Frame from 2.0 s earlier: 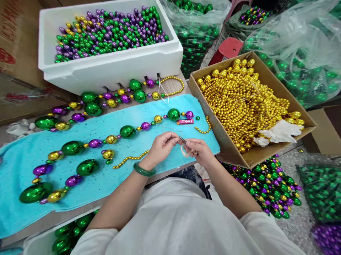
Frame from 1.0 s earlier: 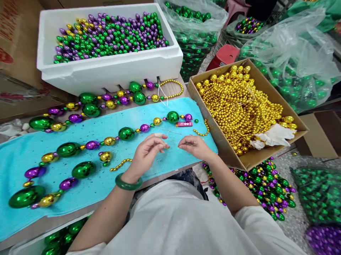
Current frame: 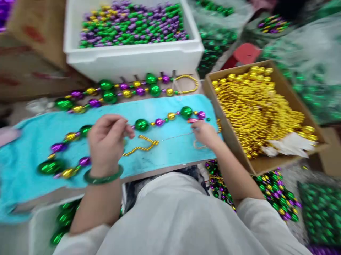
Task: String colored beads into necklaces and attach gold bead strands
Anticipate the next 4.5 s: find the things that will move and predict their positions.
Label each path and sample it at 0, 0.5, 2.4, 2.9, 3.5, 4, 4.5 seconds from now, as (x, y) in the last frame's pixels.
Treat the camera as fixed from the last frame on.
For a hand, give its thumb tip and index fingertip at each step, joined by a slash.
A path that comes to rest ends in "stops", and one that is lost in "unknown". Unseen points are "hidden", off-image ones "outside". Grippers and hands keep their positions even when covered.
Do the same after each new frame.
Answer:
green, purple and gold bead necklace: (86, 132) (106, 132) (103, 129) (84, 143) (50, 144) (76, 140) (86, 137)
left hand: (127, 121)/(126, 122) (149, 132)/(151, 135) (144, 123)/(148, 125) (77, 63)/(78, 68) (145, 88)/(143, 92) (156, 102)/(153, 105) (156, 108)/(154, 109)
right hand: (196, 130)/(192, 129) (209, 118)/(209, 117) unknown

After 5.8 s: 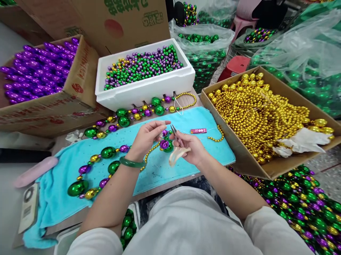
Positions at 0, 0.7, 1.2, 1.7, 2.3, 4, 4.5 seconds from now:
green, purple and gold bead necklace: (109, 152) (103, 153) (99, 156) (92, 156) (91, 158) hidden hidden
pink thread snips with loop: (177, 140) (200, 142) (211, 143) stops
left hand: (168, 126)/(167, 129) (163, 126)/(163, 129) (154, 126)/(153, 129) (150, 123)/(150, 126) (146, 119)/(148, 119) unknown
right hand: (174, 130)/(171, 138) (197, 142)/(198, 139) (178, 130)/(173, 126) (198, 117)/(196, 116) (148, 137)/(149, 137) unknown

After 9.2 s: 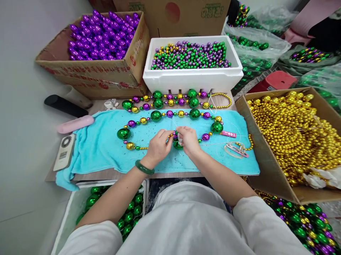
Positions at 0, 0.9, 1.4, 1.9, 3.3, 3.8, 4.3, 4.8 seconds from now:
left hand: (172, 136)/(175, 133) (171, 139)/(175, 138) (173, 137)/(173, 140) (173, 134)/(170, 139) (174, 139)/(171, 141) (172, 140)/(169, 143) (170, 139)/(168, 142) (170, 139)/(172, 140)
right hand: (176, 128)/(179, 131) (174, 139)/(176, 139) (173, 137)/(174, 138) (172, 137)/(172, 138) (171, 139)/(171, 142) (172, 138)/(171, 140) (174, 135)/(172, 136) (172, 144)/(170, 142)

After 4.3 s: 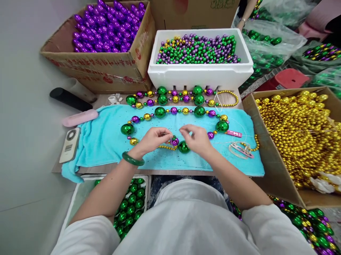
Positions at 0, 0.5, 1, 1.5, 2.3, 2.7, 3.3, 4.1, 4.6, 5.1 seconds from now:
left hand: (174, 136)/(172, 139) (174, 136)/(176, 138) (172, 139)/(175, 141) (175, 144)/(175, 150) (184, 137)/(182, 143) (185, 139)/(182, 146) (183, 141)/(180, 148) (180, 138)/(180, 144) (182, 139)/(180, 145) (190, 144)/(187, 147)
right hand: (178, 132)/(176, 133) (176, 141)/(174, 139) (186, 138)/(190, 138) (195, 141)/(198, 143) (189, 127)/(196, 133) (188, 129)/(197, 133) (189, 128)/(199, 133) (189, 131)/(199, 133) (187, 131)/(196, 134) (183, 131)/(192, 135)

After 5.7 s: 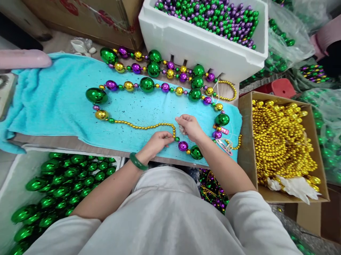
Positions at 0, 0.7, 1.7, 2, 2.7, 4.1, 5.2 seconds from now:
right hand: (171, 116)/(181, 122) (161, 143)/(162, 145) (176, 138)/(172, 134) (175, 131)/(176, 131) (180, 108)/(189, 112) (185, 119)/(188, 119) (180, 125)/(181, 125)

